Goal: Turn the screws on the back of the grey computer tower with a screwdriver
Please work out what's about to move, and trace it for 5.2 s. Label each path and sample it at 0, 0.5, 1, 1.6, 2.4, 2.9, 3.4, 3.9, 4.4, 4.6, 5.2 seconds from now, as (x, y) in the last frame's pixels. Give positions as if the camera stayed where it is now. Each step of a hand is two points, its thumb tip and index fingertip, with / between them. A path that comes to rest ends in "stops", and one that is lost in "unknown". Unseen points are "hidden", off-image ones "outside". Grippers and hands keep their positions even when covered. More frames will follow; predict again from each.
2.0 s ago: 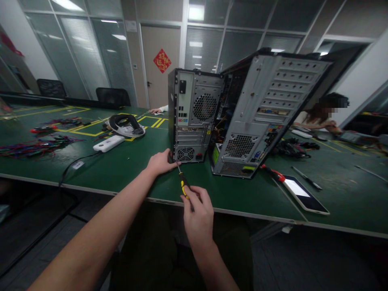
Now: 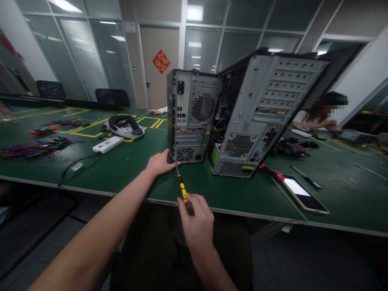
right hand: (182, 199)/(182, 197) (180, 199)/(181, 196) (181, 199)/(180, 190) (185, 197)/(184, 188) (186, 195)/(185, 186) (187, 197)/(187, 189) (186, 197)/(186, 190) (188, 196)/(188, 188) (191, 197)/(190, 188) (192, 196)/(191, 187) (188, 196)/(187, 188)

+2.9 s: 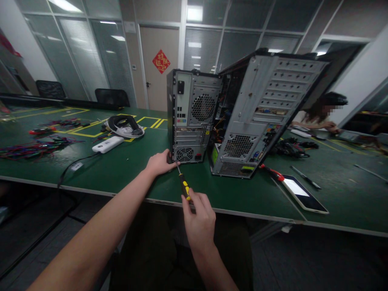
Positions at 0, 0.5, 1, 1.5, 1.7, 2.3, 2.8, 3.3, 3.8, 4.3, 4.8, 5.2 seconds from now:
right hand: (187, 197)/(186, 189) (186, 197)/(186, 190) (188, 196)/(188, 188) (191, 197)/(190, 188) (191, 197)/(191, 187) (188, 196)/(187, 188) (189, 198)/(182, 189) (190, 196)/(183, 187) (188, 196)/(184, 187) (185, 196)/(186, 188) (181, 195)/(183, 189) (183, 189)/(184, 190)

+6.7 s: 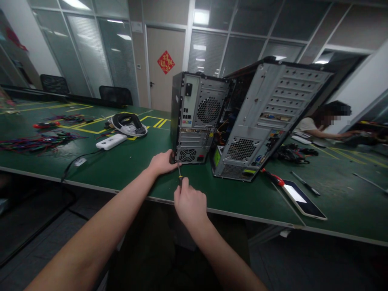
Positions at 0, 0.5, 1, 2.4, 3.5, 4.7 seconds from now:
black and yellow screwdriver: (181, 181) (182, 181) (182, 181) (185, 184) (214, 163) (198, 152)
smaller grey computer tower: (198, 120) (198, 120) (198, 120) (198, 120) (199, 118) (181, 117)
left hand: (181, 164)/(173, 158) (181, 164)/(172, 158) (181, 164)/(173, 158) (136, 158)/(135, 158) (177, 160)/(178, 162) (167, 155)/(169, 158)
right hand: (180, 188)/(182, 185) (182, 186)/(183, 186) (182, 185)/(184, 186) (186, 187)/(184, 190) (212, 167)/(210, 168) (195, 153)/(194, 155)

